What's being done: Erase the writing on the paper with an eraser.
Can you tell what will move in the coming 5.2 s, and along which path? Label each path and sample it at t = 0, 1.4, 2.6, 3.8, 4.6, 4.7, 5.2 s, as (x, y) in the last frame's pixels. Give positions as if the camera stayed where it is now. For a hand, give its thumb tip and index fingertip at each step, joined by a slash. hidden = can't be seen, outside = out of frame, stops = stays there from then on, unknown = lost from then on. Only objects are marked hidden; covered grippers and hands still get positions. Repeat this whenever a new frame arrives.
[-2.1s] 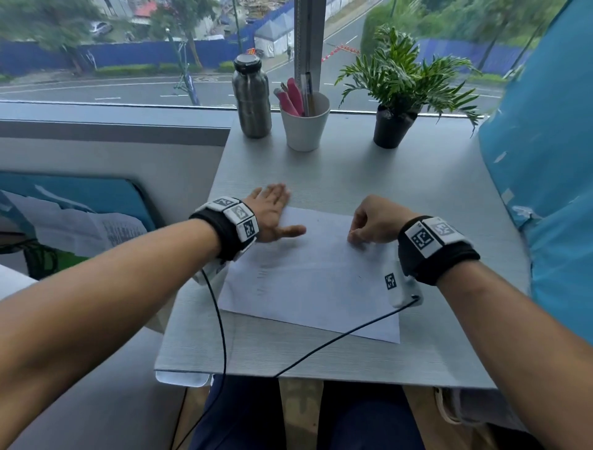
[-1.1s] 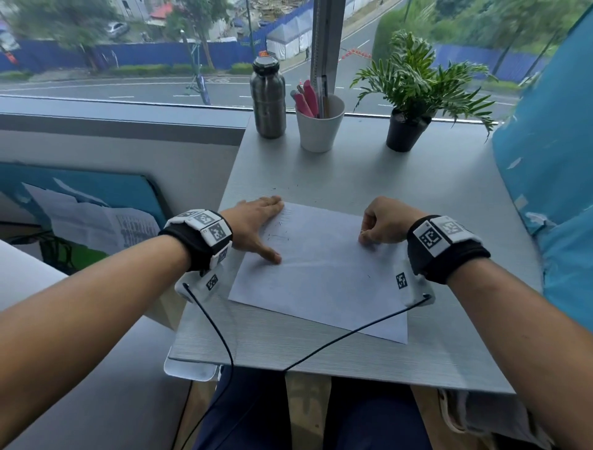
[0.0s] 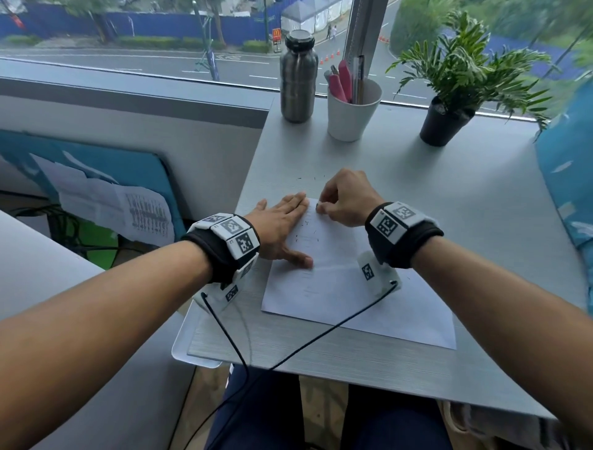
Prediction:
left hand: (312, 264)/(307, 198) (315, 262)/(304, 197) (317, 264)/(299, 196) (318, 264)/(296, 194) (317, 264)/(295, 194) (317, 263)/(295, 194) (319, 236)/(294, 184)
right hand: (319, 206)/(321, 206) (317, 206)/(321, 210) (310, 204)/(314, 206) (308, 213)/(313, 211) (313, 205)/(317, 204) (314, 204)/(318, 206) (388, 240)/(393, 239)

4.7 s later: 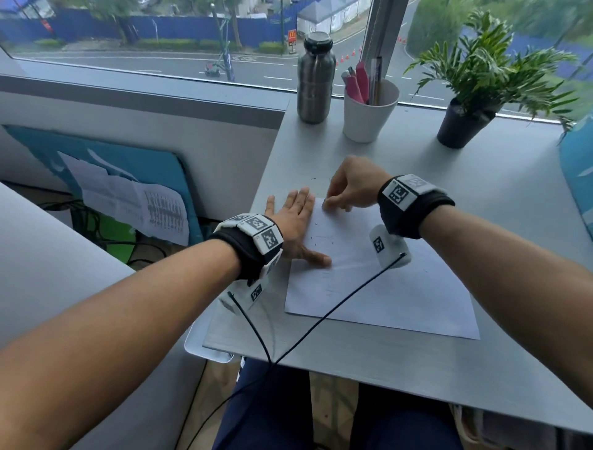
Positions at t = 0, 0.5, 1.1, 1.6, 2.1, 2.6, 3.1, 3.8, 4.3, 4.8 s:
left hand: (331, 263)/(310, 193) (333, 235)/(309, 184) (337, 227)/(324, 179) (319, 281)/(316, 204) (317, 289)/(320, 204) (315, 291)/(318, 203) (314, 292)/(318, 203) (315, 292)/(324, 206) stops
right hand: (329, 204)/(333, 206) (403, 242)/(408, 241) (401, 243)/(407, 240) (348, 224)/(349, 220) (316, 243)/(316, 237) (322, 210)/(325, 208) (326, 237)/(325, 231) (328, 237)/(329, 233) (336, 224)/(337, 219) (329, 243)/(329, 238)

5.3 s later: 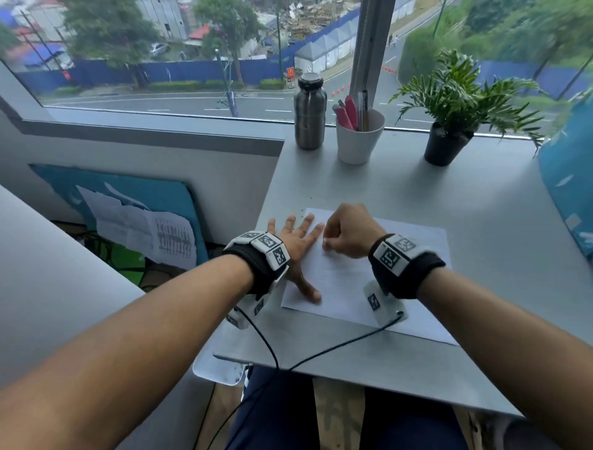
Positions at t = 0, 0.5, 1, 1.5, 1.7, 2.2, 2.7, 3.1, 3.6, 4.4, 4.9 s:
left hand: (317, 302)/(321, 221) (336, 271)/(318, 216) (323, 256)/(317, 214) (315, 292)/(324, 220) (315, 293)/(319, 215) (314, 294)/(318, 210) (316, 295)/(317, 213) (313, 298)/(319, 215) (312, 300)/(329, 220) stops
right hand: (326, 243)/(327, 242) (372, 242)/(377, 242) (373, 245)/(377, 242) (376, 244)/(376, 240) (356, 238)/(358, 234) (320, 246)/(318, 245) (324, 251)/(322, 250) (325, 248)/(323, 249) (321, 268)/(322, 271) (325, 266)/(325, 264) (323, 271)/(323, 270)

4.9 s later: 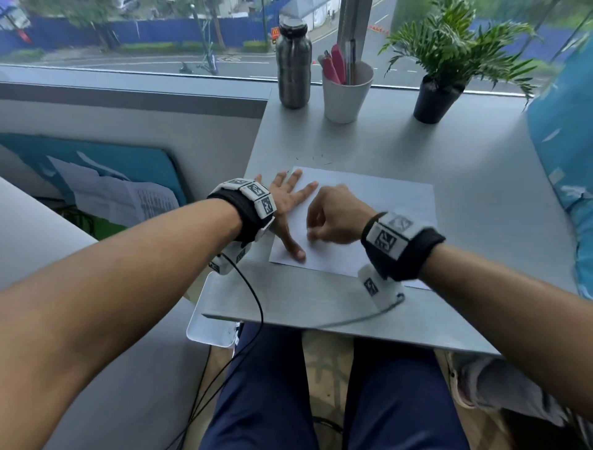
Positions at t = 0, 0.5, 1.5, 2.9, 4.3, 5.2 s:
left hand: (304, 259)/(315, 179) (302, 258)/(316, 179) (314, 240)/(297, 195) (305, 274)/(318, 208) (307, 272)/(321, 205) (341, 296)/(343, 237)
right hand: (311, 231)/(310, 230) (338, 211)/(340, 212) (361, 225)/(362, 221) (310, 238)/(312, 234) (324, 236)/(326, 233) (368, 227)/(374, 228)

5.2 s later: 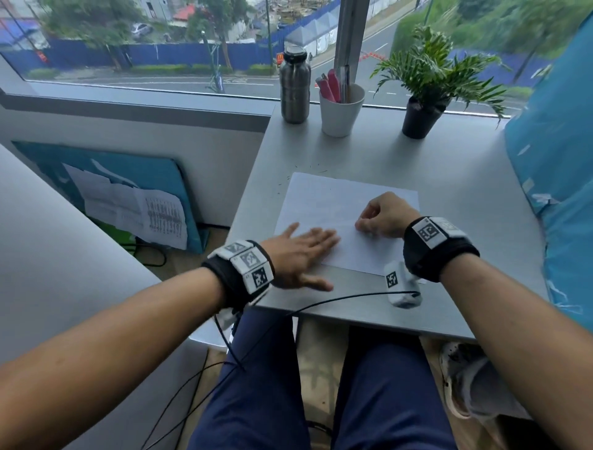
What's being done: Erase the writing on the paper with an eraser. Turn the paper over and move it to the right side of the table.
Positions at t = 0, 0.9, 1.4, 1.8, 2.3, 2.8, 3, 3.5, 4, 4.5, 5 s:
white sheet of paper: (347, 223) (347, 223) (347, 223) (347, 223) (348, 226) (356, 219) (357, 216) (380, 140) (418, 91) (445, 152) (474, 238)
small gray eraser: hidden hidden hidden hidden hidden hidden hidden (446, 127) (488, 99) (475, 179) (473, 253)
left hand: (331, 284)/(335, 233) (325, 227)/(310, 188) (329, 201)/(306, 167) (323, 206)/(313, 174) (316, 241)/(315, 189) (325, 242)/(314, 194) (331, 242)/(315, 196) (324, 179)/(287, 120) (331, 105)/(329, 107) (403, 154)/(391, 167) (421, 240)/(413, 220)
right hand: (357, 226)/(363, 227) (357, 225)/(362, 225) (358, 224)/(360, 225) (357, 224)/(361, 227) (395, 203)/(398, 203) (401, 194)/(405, 194) (407, 197)/(412, 196) (455, 126)/(461, 111) (501, 94)/(497, 89) (476, 179)/(479, 179) (478, 258)/(475, 249)

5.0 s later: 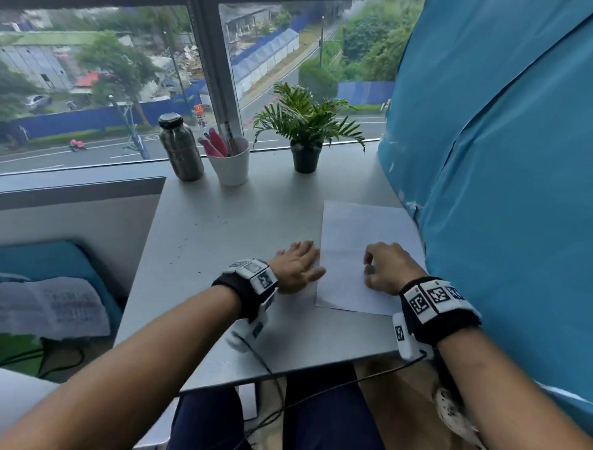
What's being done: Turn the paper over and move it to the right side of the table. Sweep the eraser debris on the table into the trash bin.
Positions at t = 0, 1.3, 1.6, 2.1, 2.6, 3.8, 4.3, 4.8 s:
dark eraser crumbs: (206, 238) (206, 238) (206, 238) (186, 242) hidden hidden (182, 264) (182, 264)
left hand: (321, 270)/(314, 251) (314, 249)/(294, 217) (299, 243)/(285, 219) (209, 221)/(198, 203) (195, 265)/(202, 226) (186, 297)/(202, 256) (245, 323)/(263, 281) (284, 323)/(291, 282)
right hand: (370, 274)/(368, 266) (371, 314)/(375, 284) stops

